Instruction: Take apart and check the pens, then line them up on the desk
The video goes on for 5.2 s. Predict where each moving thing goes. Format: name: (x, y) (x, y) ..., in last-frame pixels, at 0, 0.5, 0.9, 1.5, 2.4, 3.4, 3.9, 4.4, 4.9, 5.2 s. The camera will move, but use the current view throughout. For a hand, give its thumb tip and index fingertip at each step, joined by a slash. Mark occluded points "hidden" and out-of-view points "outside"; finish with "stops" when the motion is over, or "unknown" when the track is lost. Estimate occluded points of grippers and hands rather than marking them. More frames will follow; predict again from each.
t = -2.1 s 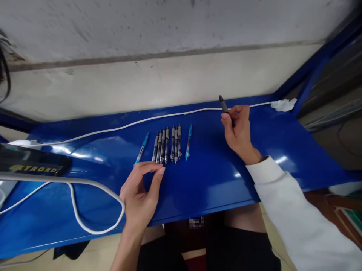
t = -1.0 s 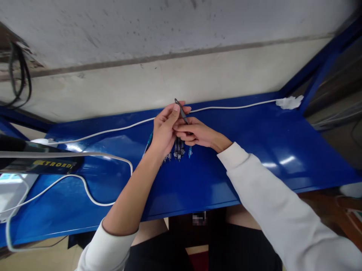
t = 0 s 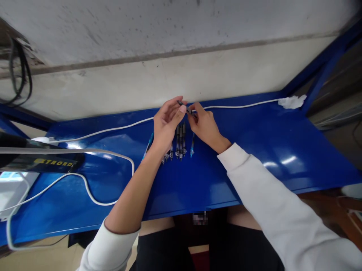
black gel pen: (187, 109) (184, 111) (185, 112) (177, 111) (172, 109) (162, 110) (165, 109) (170, 110) (164, 106) (160, 106)
left hand: (188, 108)/(185, 100) (188, 107)/(181, 117) (190, 110)/(187, 107) (179, 104)/(176, 107) (161, 99)/(163, 103) (146, 103)/(154, 105) (149, 98)/(155, 101) (179, 108)/(169, 101) (168, 101)/(166, 104) (157, 100)/(158, 107)
right hand: (191, 116)/(187, 112) (189, 117)/(187, 114) (191, 118)/(188, 112) (181, 118)/(183, 120) (185, 116)/(181, 115) (182, 118)/(179, 116) (182, 117)/(180, 117) (183, 117)/(181, 117) (182, 116)/(186, 115) (190, 109)/(190, 112)

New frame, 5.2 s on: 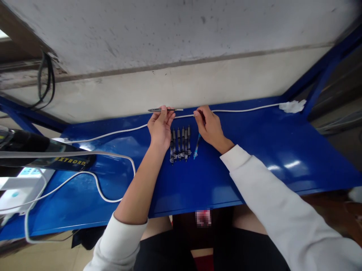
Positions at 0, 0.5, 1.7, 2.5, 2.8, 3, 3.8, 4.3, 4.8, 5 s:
black gel pen: (167, 110) (171, 111) (174, 108) (176, 109) (179, 111) (181, 113) (181, 110) (185, 111) (187, 112) (188, 113)
left hand: (165, 105)/(165, 111) (174, 105)/(172, 108) (172, 102)/(185, 105) (177, 103)/(180, 114) (176, 102)/(184, 113) (178, 103)/(185, 115) (177, 104)/(183, 109) (184, 109)/(189, 113) stops

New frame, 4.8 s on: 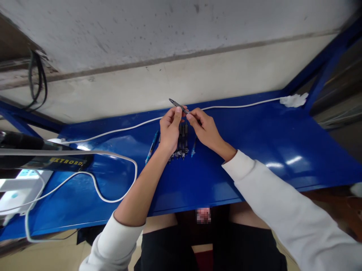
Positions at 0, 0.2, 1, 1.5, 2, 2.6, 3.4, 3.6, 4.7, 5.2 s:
black gel pen: (183, 109) (184, 110) (183, 111) (183, 110) (189, 110) (220, 113) (221, 117) (222, 114) (209, 139) (195, 138)
left hand: (181, 107)/(187, 110) (181, 107)/(187, 111) (187, 109)/(186, 115) (188, 109)/(189, 113) (190, 111)/(187, 107) (136, 98)/(154, 103) (143, 97)/(160, 107) (143, 97)/(161, 108) (164, 128)/(161, 127) (167, 128)/(166, 128)
right hand: (186, 115)/(190, 122) (186, 115)/(189, 121) (188, 113)/(187, 124) (190, 110)/(189, 123) (199, 100)/(200, 109) (231, 94)/(229, 107) (234, 95)/(233, 111) (235, 88)/(233, 109) (202, 149)/(203, 140) (191, 145)/(189, 135)

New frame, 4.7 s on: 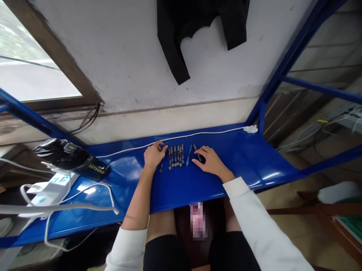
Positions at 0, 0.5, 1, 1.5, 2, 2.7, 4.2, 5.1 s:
black gel pen: (197, 153) (185, 153) (185, 153) (180, 151) stops
blue gel pen: (189, 155) (190, 154) (191, 153) (192, 151) (194, 154) (200, 143) (174, 142) (173, 142)
left hand: (166, 147)/(164, 146) (168, 147)/(168, 147) (168, 147)/(168, 147) (167, 146)/(167, 147) (164, 140)/(165, 143) (168, 138)/(168, 141) (173, 136)/(171, 143) (173, 136)/(169, 138)
right hand: (193, 160)/(194, 154) (185, 158)/(184, 151) (190, 160)/(186, 150) (192, 152)/(194, 150) (191, 152)/(196, 153) (201, 146)/(202, 145) (174, 145)/(174, 145) (175, 146)/(177, 145)

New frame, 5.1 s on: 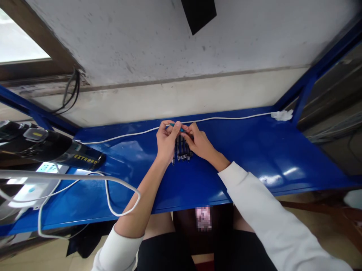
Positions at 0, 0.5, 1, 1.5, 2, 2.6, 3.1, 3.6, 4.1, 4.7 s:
blue gel pen: (180, 129) (179, 126) (170, 123) (161, 120) (169, 123) (154, 119) (164, 120) (183, 128) (172, 123) (190, 130)
left hand: (180, 122)/(175, 124) (182, 124)/(177, 122) (169, 118)/(167, 118) (153, 116)/(156, 115) (164, 117)/(165, 114) (159, 118)/(153, 115) (169, 120)/(162, 114) (189, 130)/(185, 125) (174, 120)/(180, 120) (189, 127)/(196, 132)
right hand: (182, 135)/(185, 133) (183, 132)/(183, 134) (183, 132)/(180, 129) (184, 131)/(180, 128) (184, 132)/(179, 128) (186, 130)/(184, 127) (184, 130)/(182, 129) (182, 135)/(184, 126) (215, 232)/(211, 227) (213, 224)/(211, 219)

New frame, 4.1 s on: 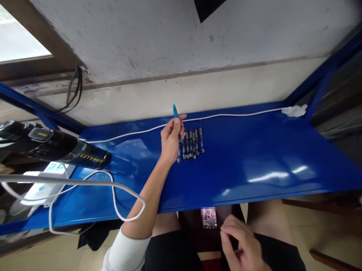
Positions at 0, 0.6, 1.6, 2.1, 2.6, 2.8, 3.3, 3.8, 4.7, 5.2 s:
blue gel pen: (178, 120) (196, 128) (191, 126) (192, 126) (192, 127) (191, 127) (192, 128) (195, 130) (211, 153) (219, 158)
left hand: (180, 118)/(186, 117) (196, 124)/(203, 131) (195, 123)/(195, 132) (193, 123)/(197, 130) (193, 124)/(195, 130) (191, 121)/(198, 127) (192, 123)/(199, 130) (199, 126)/(199, 132) (215, 147)/(211, 149) (222, 153)/(223, 155)
right hand: (223, 233)/(220, 228) (218, 222)/(216, 218) (214, 206)/(215, 200) (216, 207)/(216, 200) (213, 208)/(216, 202) (215, 207)/(216, 204) (215, 209)/(216, 203) (215, 209)/(215, 205) (229, 212)/(226, 206) (224, 173)/(216, 181)

